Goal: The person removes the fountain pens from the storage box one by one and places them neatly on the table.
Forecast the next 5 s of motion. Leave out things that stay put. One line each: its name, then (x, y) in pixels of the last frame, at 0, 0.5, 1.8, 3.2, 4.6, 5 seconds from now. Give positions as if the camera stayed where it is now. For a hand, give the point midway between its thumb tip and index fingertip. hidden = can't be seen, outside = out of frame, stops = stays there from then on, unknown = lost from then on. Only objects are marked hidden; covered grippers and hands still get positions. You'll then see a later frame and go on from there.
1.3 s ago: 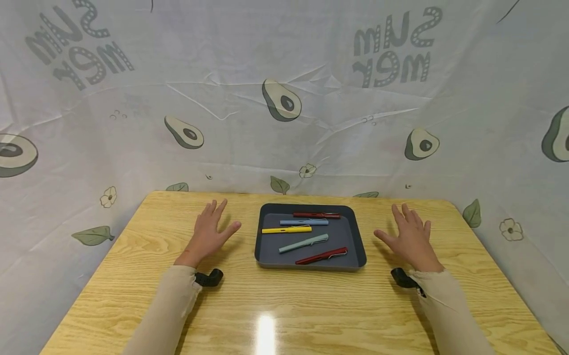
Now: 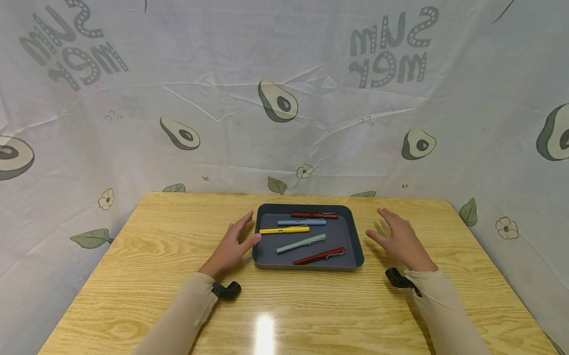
right hand: (377, 221) (377, 222) (358, 218) (325, 235) (327, 244) (329, 239)

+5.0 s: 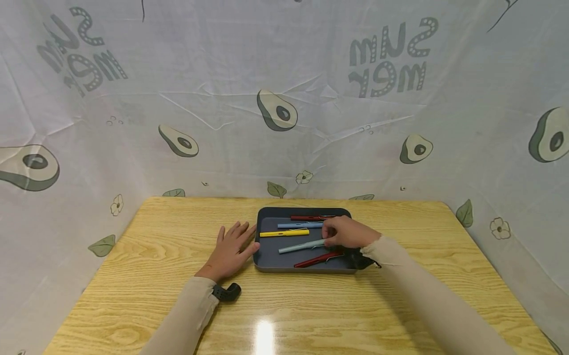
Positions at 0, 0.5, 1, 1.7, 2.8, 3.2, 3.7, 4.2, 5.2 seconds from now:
pale green fountain pen: (304, 246) (305, 237) (308, 229) (317, 228) (330, 223) (337, 221) (347, 218) (357, 218) (381, 230)
right hand: (330, 244) (330, 235) (333, 228) (342, 224) (356, 222) (363, 221) (374, 219) (385, 218) (405, 226)

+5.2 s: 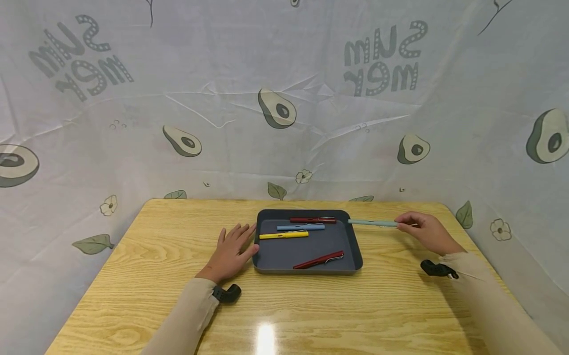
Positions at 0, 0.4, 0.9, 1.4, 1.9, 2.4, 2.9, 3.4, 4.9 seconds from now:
pale green fountain pen: (373, 223) (379, 227) (379, 228) (381, 221) (380, 219) (384, 244) stops
right hand: (401, 224) (404, 226) (403, 231) (400, 228) (400, 228) (398, 215) (381, 211) (364, 217) (349, 223)

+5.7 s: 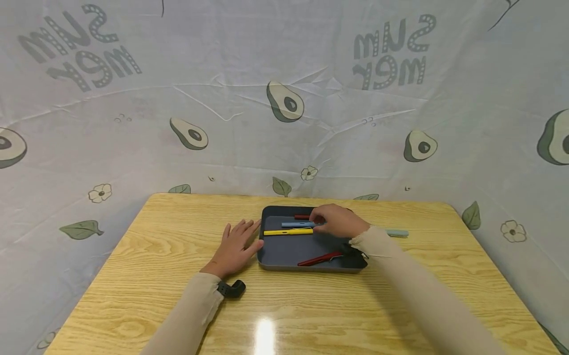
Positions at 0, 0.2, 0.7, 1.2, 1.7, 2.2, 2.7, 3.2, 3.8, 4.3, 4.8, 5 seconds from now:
yellow fountain pen: (288, 232) (288, 232) (288, 232) (288, 231) (295, 229) (310, 218) (336, 214) (364, 209) (379, 211) stops
right hand: (317, 226) (317, 229) (316, 232) (310, 233) (318, 231) (336, 221) (364, 214) (393, 209) (407, 213) stops

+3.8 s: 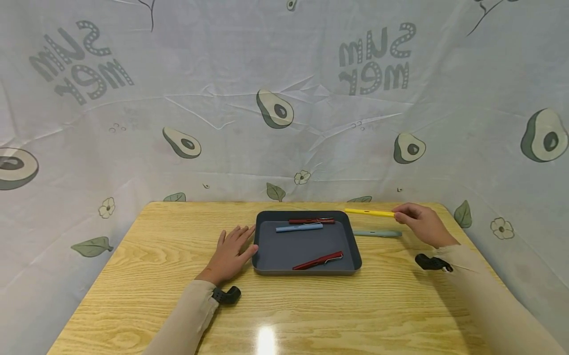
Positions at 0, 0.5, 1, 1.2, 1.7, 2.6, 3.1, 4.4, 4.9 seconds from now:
right hand: (399, 214) (401, 215) (402, 216) (401, 216) (396, 220) (395, 226) (398, 219) (368, 212) (356, 214)

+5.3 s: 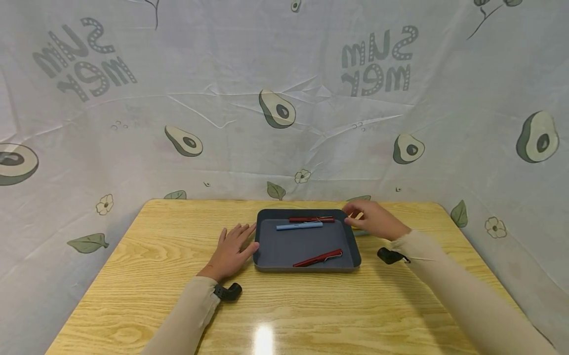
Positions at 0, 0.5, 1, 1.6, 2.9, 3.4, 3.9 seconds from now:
right hand: (348, 217) (338, 220) (327, 222) (321, 226) (319, 229) (321, 228) (323, 221)

